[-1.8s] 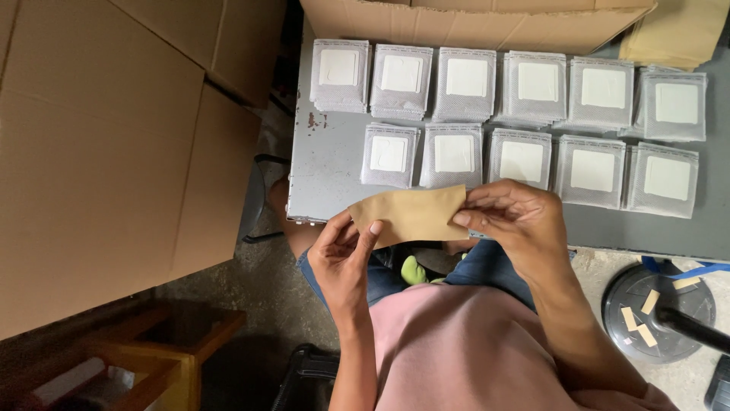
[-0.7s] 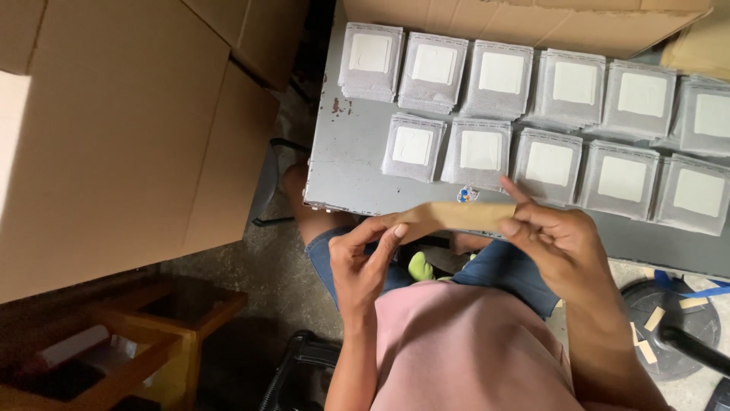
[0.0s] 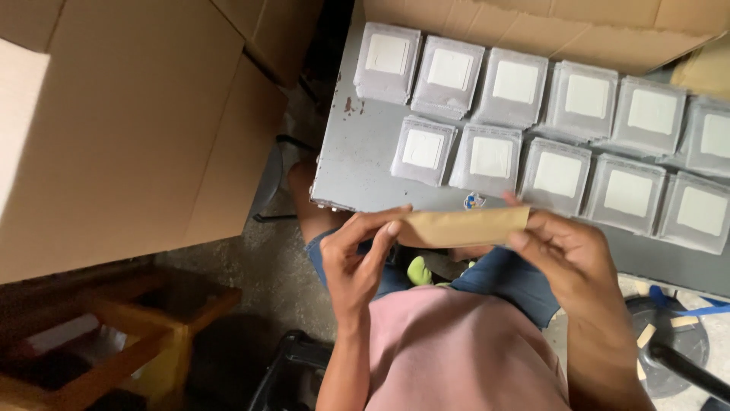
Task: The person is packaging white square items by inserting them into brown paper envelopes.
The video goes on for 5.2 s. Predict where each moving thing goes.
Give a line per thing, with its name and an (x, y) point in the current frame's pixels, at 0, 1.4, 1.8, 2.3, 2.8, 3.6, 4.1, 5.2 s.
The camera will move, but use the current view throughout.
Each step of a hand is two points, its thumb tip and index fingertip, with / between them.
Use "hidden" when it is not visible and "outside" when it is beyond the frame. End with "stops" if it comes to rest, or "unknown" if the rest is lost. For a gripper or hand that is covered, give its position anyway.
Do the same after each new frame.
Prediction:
brown paper envelope: (461, 227) (437, 221) (343, 210) (339, 205) (302, 203) (305, 207) (307, 208) (306, 213)
white square sachet: (423, 150) (423, 150) (423, 150) (423, 150) (423, 150) (423, 150) (422, 150) (413, 196)
left hand: (397, 219)/(404, 211) (351, 225)/(340, 193) (345, 241)/(305, 165) (344, 227)/(304, 164) (307, 214)/(273, 179) (309, 217)/(277, 181) (308, 219)/(279, 181) (280, 222)/(283, 199)
right hand: (512, 238)/(499, 224) (471, 253)/(459, 224) (367, 267)/(376, 245) (368, 266)/(369, 227) (396, 201)/(386, 155) (402, 185)/(388, 153) (396, 187)/(388, 169) (418, 209)/(423, 171)

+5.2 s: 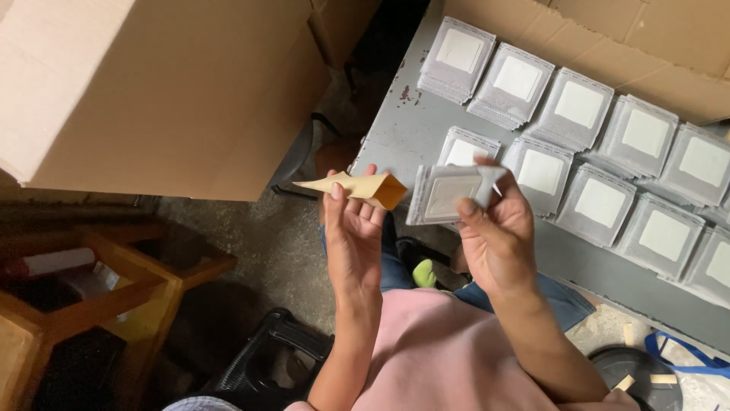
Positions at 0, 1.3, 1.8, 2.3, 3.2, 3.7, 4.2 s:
brown paper envelope: (355, 187) (374, 190) (380, 192) (386, 194) (431, 219) (415, 203) (536, 147)
white square sachet: (452, 195) (429, 212) hidden hidden hidden hidden hidden
left hand: (333, 189)/(331, 170) (378, 193)/(343, 166) (382, 195)/(349, 162) (389, 194)/(358, 163) (403, 201)/(409, 192) (377, 191)/(386, 185) (518, 116)/(515, 114)
right hand: (468, 205)/(480, 170) (432, 212)/(437, 188) (436, 204)/(438, 181) (432, 210)/(423, 179) (435, 216)/(441, 203) (435, 241)/(443, 256) (564, 160)/(578, 154)

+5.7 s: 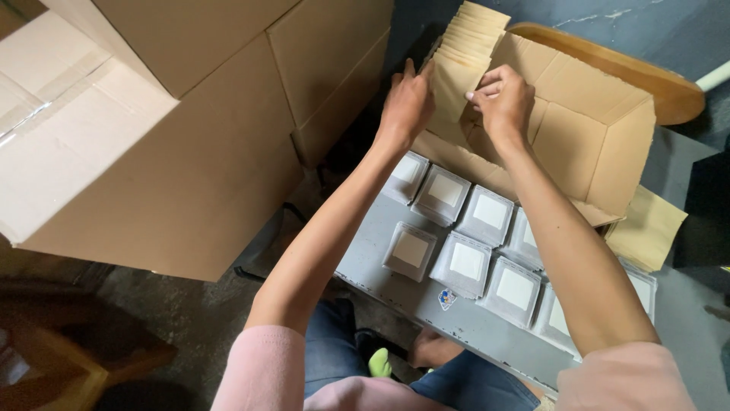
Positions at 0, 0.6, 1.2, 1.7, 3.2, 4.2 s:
brown paper envelope: (647, 227) (647, 227) (647, 227) (662, 217) (553, 270) (457, 270)
left hand: (421, 89)/(431, 61) (435, 99)/(425, 66) (369, 180)/(371, 167) (422, 230)/(415, 206) (487, 278)/(477, 242) (417, 269)/(401, 241)
right hand: (470, 92)/(480, 85) (507, 98)/(520, 84) (660, 233)/(671, 224) (627, 248)/(635, 225) (586, 289)/(626, 269) (495, 292)/(517, 276)

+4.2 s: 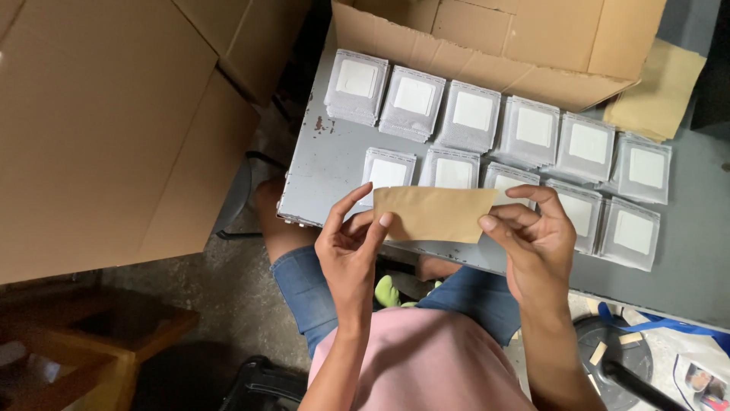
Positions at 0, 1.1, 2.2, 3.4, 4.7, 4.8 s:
brown paper envelope: (435, 213) (385, 210) (361, 205) (357, 196) (230, 220) (224, 223)
left hand: (390, 218)/(365, 187) (346, 216)/(342, 211) (326, 236)/(314, 209) (302, 213)/(279, 168) (250, 226)/(205, 199) (245, 228)/(200, 202)
right hand: (488, 220)/(512, 195) (441, 227)/(452, 211) (438, 205)/(431, 223) (397, 235)/(401, 226) (357, 217)/(350, 188) (360, 218)/(350, 185)

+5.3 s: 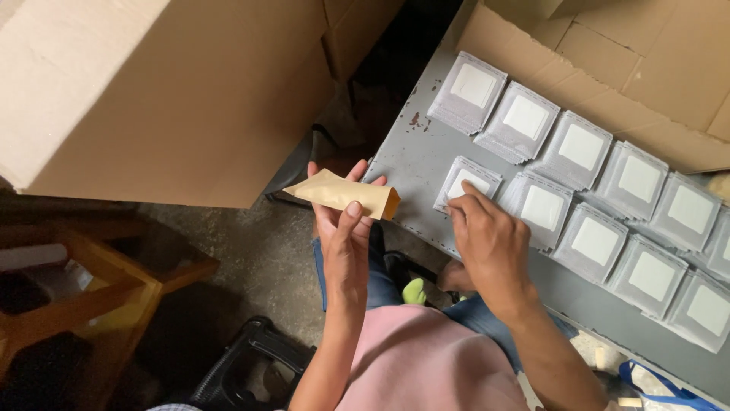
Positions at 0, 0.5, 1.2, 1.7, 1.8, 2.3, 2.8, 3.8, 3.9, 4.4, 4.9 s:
brown paper envelope: (342, 195) (352, 197) (396, 212) (397, 209) (396, 209) (396, 209) (405, 211) (414, 215) (416, 215) (439, 232) (463, 253)
white square sachet: (468, 187) (496, 199) (483, 236) (478, 236) (477, 237) (478, 235) (468, 243) hidden hidden hidden hidden
left hand: (358, 203)/(312, 166) (360, 206)/(322, 170) (401, 209)/(374, 187) (409, 207)/(370, 184) (409, 209)/(364, 184) (420, 214)/(358, 178) (431, 220)/(370, 176) (436, 224)/(380, 178) (433, 224)/(383, 178) (404, 229)/(421, 195) (441, 234)/(443, 224)
right hand: (450, 214)/(455, 208) (536, 214)/(539, 199) (479, 243)/(497, 235) (476, 239)/(490, 233) (478, 240)/(487, 236) (478, 236)/(489, 230) (471, 241)/(476, 237) (475, 248)/(476, 216) (476, 250)/(476, 218) (451, 255)/(465, 234) (482, 239)/(487, 234)

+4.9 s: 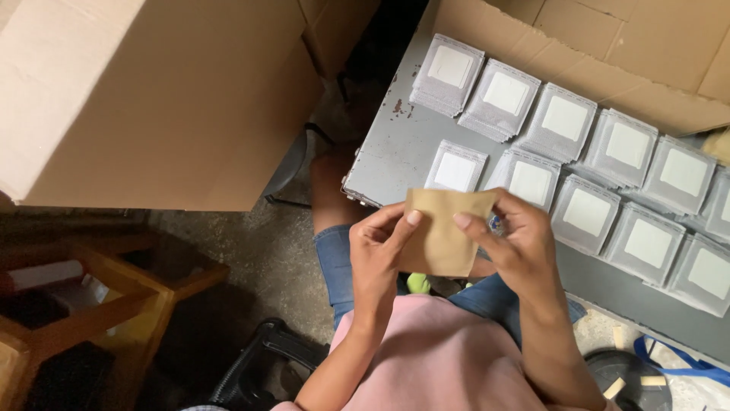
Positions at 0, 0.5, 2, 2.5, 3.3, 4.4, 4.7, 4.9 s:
brown paper envelope: (444, 232) (415, 214) (466, 214) (417, 216) (468, 238) outside outside outside
left hand: (420, 215)/(423, 205) (376, 211)/(387, 208) (437, 255)/(424, 208) (386, 203)/(397, 207) (452, 215)/(453, 223) outside outside outside
right hand: (461, 217)/(467, 212) (438, 247)/(447, 273) (481, 230)/(487, 217) (445, 258)/(445, 248) (475, 252)/(480, 223) outside outside outside

